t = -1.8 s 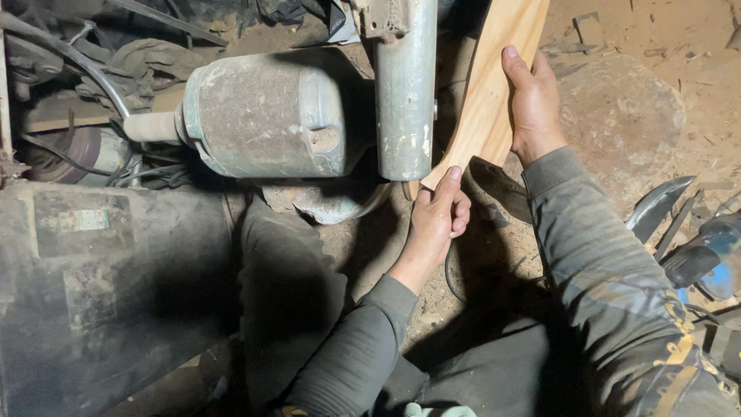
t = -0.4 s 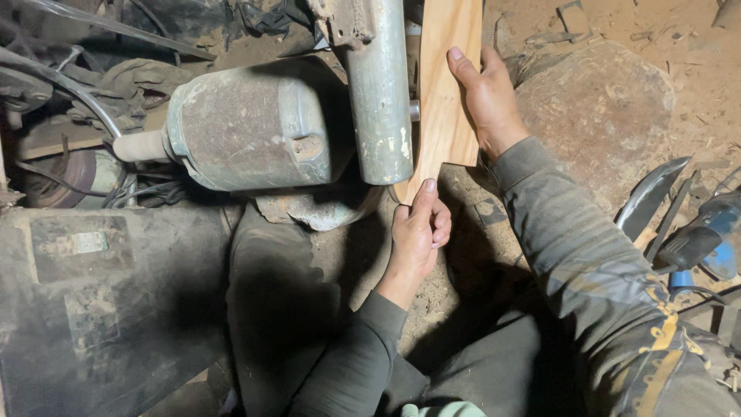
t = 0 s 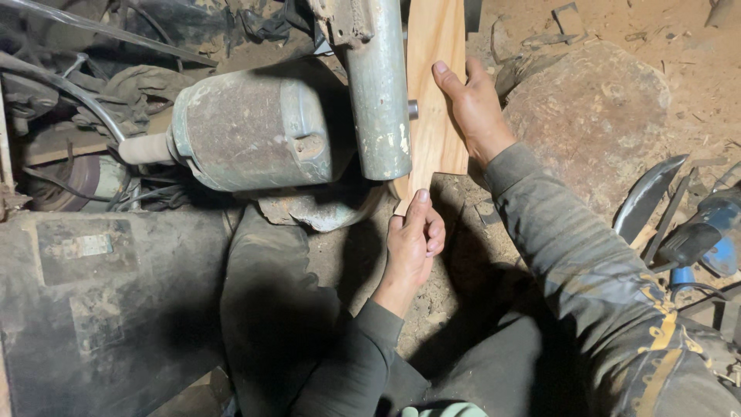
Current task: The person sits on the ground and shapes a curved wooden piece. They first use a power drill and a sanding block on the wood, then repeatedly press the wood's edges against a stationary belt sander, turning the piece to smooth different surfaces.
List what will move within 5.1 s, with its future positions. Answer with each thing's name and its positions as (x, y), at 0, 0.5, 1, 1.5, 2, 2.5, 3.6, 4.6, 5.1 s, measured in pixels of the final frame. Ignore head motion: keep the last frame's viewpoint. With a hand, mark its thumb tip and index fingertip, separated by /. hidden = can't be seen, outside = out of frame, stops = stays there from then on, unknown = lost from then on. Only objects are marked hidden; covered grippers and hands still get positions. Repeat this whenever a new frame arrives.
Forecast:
curved wooden sheath: (435, 87) (434, 99) (515, 119) (472, 85) (454, 83) (433, 93) (437, 125) (481, 165) (433, 112)
left hand: (421, 192)/(429, 212) (417, 220)/(426, 245) (460, 254)/(435, 246) (437, 204)/(442, 218) (442, 188)/(448, 199) (419, 194)/(430, 222) (420, 257)/(424, 282) (449, 294)/(451, 300) (420, 232)/(429, 224)
right hand: (439, 65)/(440, 60) (436, 92)/(440, 79) (530, 107)/(484, 117) (483, 73)/(464, 68) (467, 55)/(453, 52) (434, 64)/(433, 58) (432, 130)/(442, 120) (483, 138)/(480, 114) (433, 77)/(429, 69)

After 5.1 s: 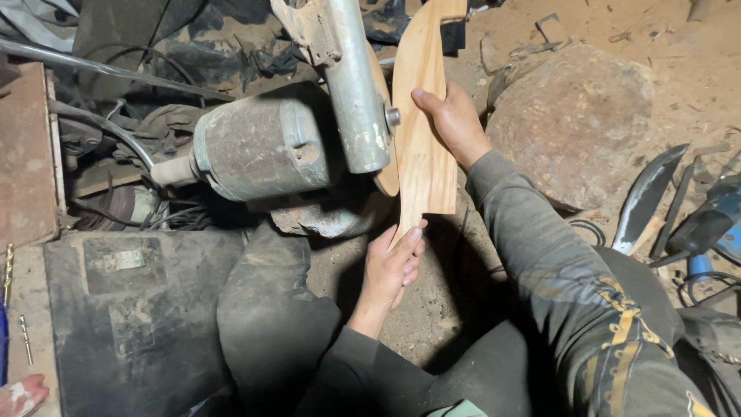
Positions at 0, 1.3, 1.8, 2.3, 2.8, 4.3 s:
curved wooden sheath: (421, 122) (439, 195) (431, 184) (428, 162) (425, 136) (454, 228)
left hand: (417, 231)/(427, 224) (468, 324)/(475, 306) (451, 314)/(460, 299) (430, 284)/(440, 272) (420, 252)/(431, 242) (498, 358)/(492, 338)
right hand: (419, 91)/(417, 85) (423, 174)/(432, 156) (420, 163)/(429, 148) (420, 134)/(426, 124) (419, 106)/(419, 100) (439, 199)/(432, 183)

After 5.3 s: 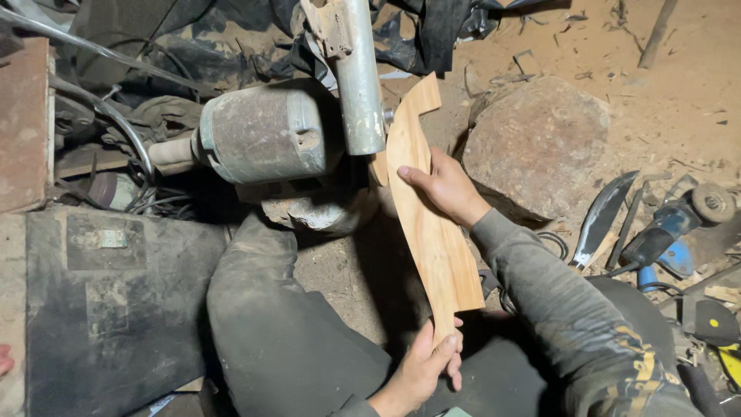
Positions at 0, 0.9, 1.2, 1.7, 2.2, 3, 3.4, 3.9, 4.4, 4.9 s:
curved wooden sheath: (431, 211) (415, 144) (423, 120) (416, 111) (414, 139) (438, 219) (475, 230) (443, 222) (433, 223) (460, 233)
left hand: (454, 338)/(460, 325) (408, 257)/(415, 250) (414, 233)/(411, 228) (403, 226)/(410, 224) (406, 254)/(414, 243) (468, 343)/(466, 329) (469, 302)/(454, 289) (441, 200)/(463, 193) (426, 205)/(448, 189) (450, 234)/(463, 198)
right hand: (403, 171)/(411, 158) (404, 95)/(404, 91) (426, 68)/(421, 68) (409, 65)/(407, 60) (401, 86)/(402, 81) (409, 175)/(410, 154) (474, 198)/(466, 209) (448, 229)/(455, 225) (435, 228)/(453, 209) (465, 244)/(480, 235)

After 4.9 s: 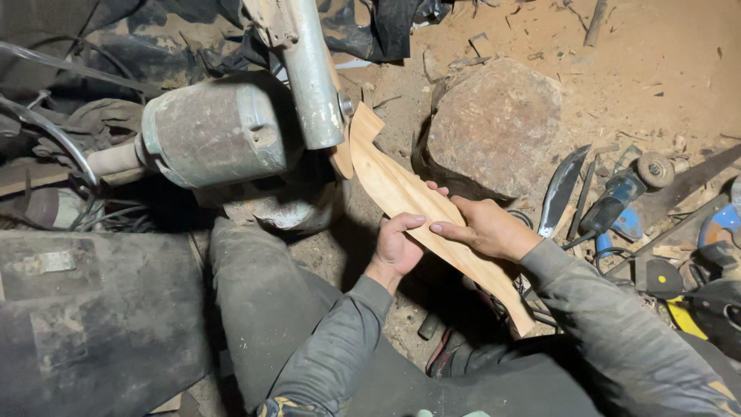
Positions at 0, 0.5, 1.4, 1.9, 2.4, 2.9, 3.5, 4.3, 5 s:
curved wooden sheath: (428, 218) (409, 218) (429, 218) (452, 216) (426, 221) (405, 213) (409, 210) (482, 210) (458, 197)
left hand: (418, 220)/(428, 183) (394, 204)/(415, 175) (408, 211)/(422, 177) (437, 227)/(439, 181) (401, 210)/(414, 174) (389, 197)/(411, 171) (393, 202)/(412, 174) (501, 238)/(474, 203) (453, 279)/(429, 259)
right hand: (434, 229)/(448, 218) (406, 222)/(422, 196) (429, 225)/(439, 210) (465, 225)/(466, 208) (424, 228)/(438, 218) (399, 214)/(418, 201) (405, 216)/(422, 205) (461, 238)/(452, 230) (484, 177)/(440, 189)

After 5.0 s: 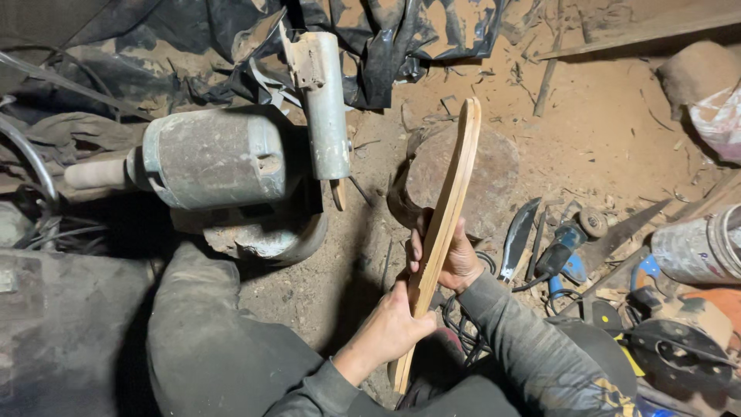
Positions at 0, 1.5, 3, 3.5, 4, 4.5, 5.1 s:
curved wooden sheath: (440, 237) (389, 152) (367, 143) (362, 149) (409, 160) (436, 131) (419, 125)
left hand: (434, 314)/(410, 295) (374, 270)/(370, 267) (352, 233)/(357, 240) (348, 247)/(355, 255) (377, 266)/(368, 259) (376, 214)/(384, 244) (367, 205)/(374, 233)
right hand: (464, 221)/(423, 229) (394, 138)/(382, 139) (363, 118)/(363, 112) (355, 134)/(355, 130) (423, 153)/(400, 154) (427, 134)/(427, 127) (415, 124)/(412, 118)

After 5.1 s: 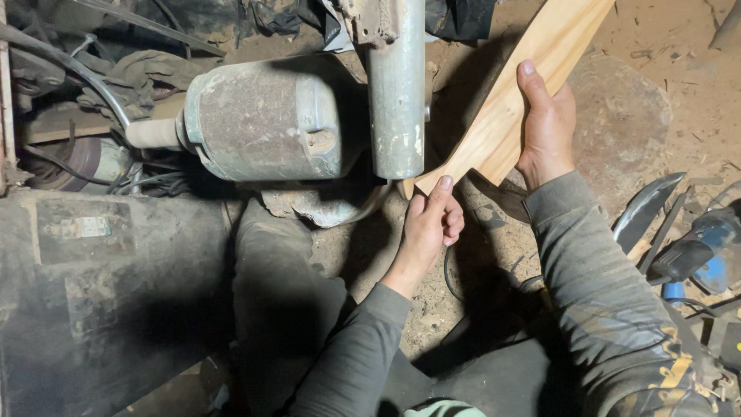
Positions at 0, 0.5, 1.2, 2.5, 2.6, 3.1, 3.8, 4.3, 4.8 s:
curved wooden sheath: (536, 70) (527, 71) (513, 78) (560, 306) (536, 265) (523, 80) (497, 57) (484, 64) (470, 71)
left hand: (445, 179)/(449, 214) (441, 182)/(447, 219) (436, 188)/(442, 222) (562, 357)/(577, 285) (533, 351)/(546, 277) (449, 228)/(458, 214) (435, 188)/(455, 178) (429, 193)/(448, 183) (424, 196)/(444, 190)
right hand: (528, 68)/(523, 56) (520, 62)/(515, 54) (505, 65)/(500, 56) (571, 246)/(522, 216) (547, 213)/(517, 208) (532, 82)/(539, 46) (500, 41)/(508, 18) (484, 43)/(496, 24) (468, 52)/(480, 35)

